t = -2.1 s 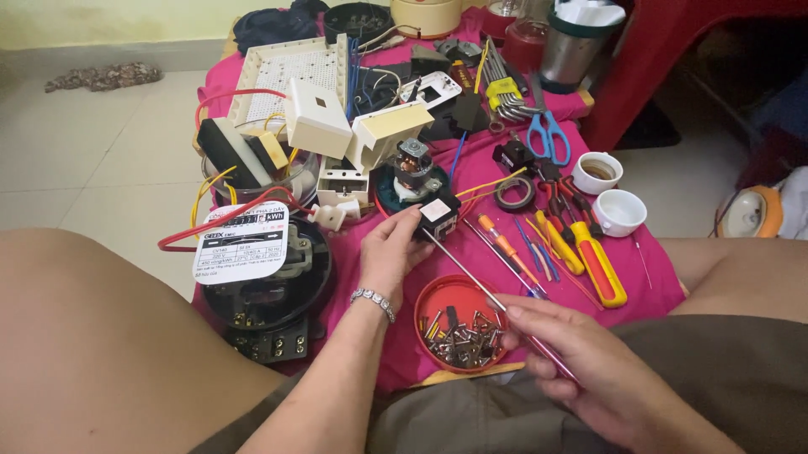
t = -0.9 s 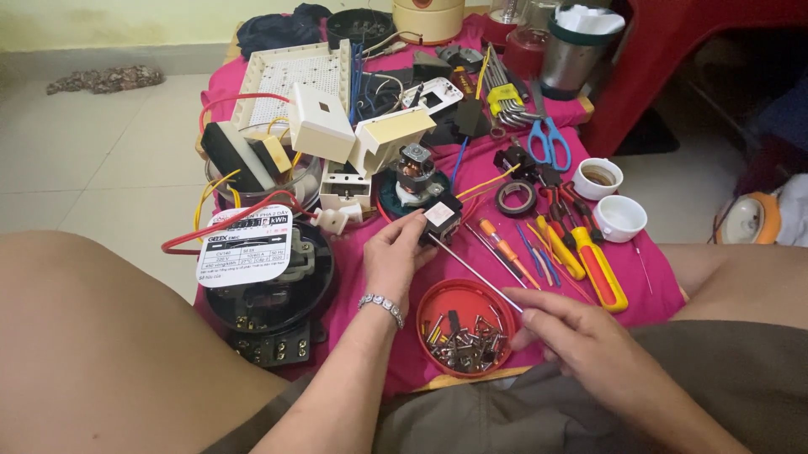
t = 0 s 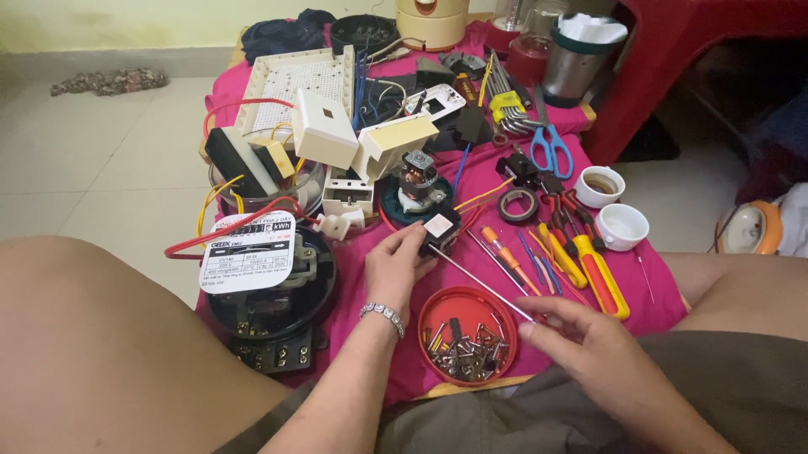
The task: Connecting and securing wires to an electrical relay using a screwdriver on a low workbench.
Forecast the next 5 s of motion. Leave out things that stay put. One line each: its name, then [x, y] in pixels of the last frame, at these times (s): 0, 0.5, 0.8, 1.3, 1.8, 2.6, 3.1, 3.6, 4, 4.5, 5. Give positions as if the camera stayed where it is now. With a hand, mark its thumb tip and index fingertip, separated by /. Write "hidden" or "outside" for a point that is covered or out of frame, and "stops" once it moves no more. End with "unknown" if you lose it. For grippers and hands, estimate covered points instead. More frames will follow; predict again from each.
black relay with yellow and red wires: [441, 228] [440, 229] [442, 229] [438, 228] [424, 223] [442, 221] [445, 223] [444, 224] [444, 225] [447, 218] [442, 214]
left hand: [419, 231]/[426, 227] [418, 232]/[425, 226] [421, 231]/[427, 227] [415, 230]/[424, 229] [394, 225]/[408, 227] [414, 225]/[426, 219] [421, 227]/[430, 219] [420, 227]/[428, 220] [420, 230]/[428, 223] [424, 223]/[432, 214] [418, 221]/[425, 215]
right hand: [530, 334]/[521, 313] [546, 320]/[521, 314] [539, 323]/[527, 311] [544, 337]/[528, 303] [548, 336]/[529, 306] [537, 327]/[517, 311] [537, 328]/[513, 318] [527, 340]/[520, 314] [534, 344]/[518, 301] [538, 324]/[519, 338] [525, 333]/[519, 310]

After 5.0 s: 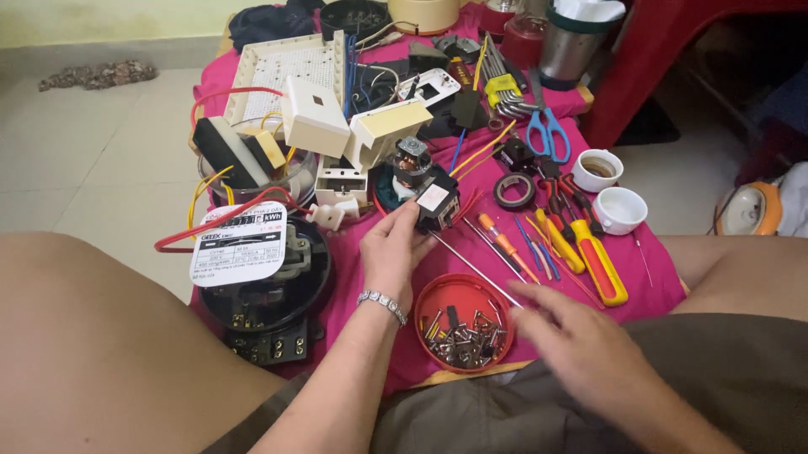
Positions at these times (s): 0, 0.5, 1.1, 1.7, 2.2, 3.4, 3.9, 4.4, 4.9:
black relay with yellow and red wires: [437, 201] [440, 204] [443, 205] [441, 206] [441, 206] [443, 205] [426, 201] [420, 219] [423, 230]
long screwdriver with red handle: [509, 298] [506, 301] [508, 295] [502, 290] [502, 282] [500, 281] [512, 278] [518, 284] [518, 284]
left hand: [412, 207]/[420, 202] [416, 209]/[424, 202] [419, 211]/[427, 203] [417, 213]/[425, 204] [422, 210]/[420, 205] [423, 209]/[422, 202] [406, 207]/[404, 201] [393, 216]/[400, 210] [402, 227]/[402, 224]
right hand: [522, 319]/[516, 296] [534, 309]/[517, 346] [522, 315]/[522, 322] [517, 296]/[516, 304] [513, 289]/[506, 294] [488, 271]/[486, 281] [514, 285]/[514, 274] [537, 242]/[535, 237] [541, 247]/[538, 247]

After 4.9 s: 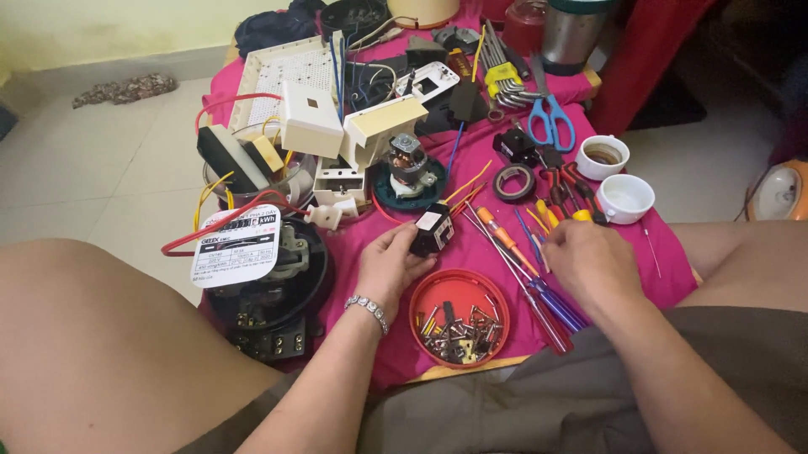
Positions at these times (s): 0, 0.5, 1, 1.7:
black relay with yellow and red wires: [433, 231] [449, 241] [457, 240] [457, 236]
left hand: [412, 227]/[412, 224] [434, 235]/[436, 227] [445, 240]/[437, 223] [458, 239]/[441, 223]
right hand: [550, 250]/[548, 251] [546, 237]/[543, 236] [545, 236]/[549, 236] [546, 227]/[551, 226]

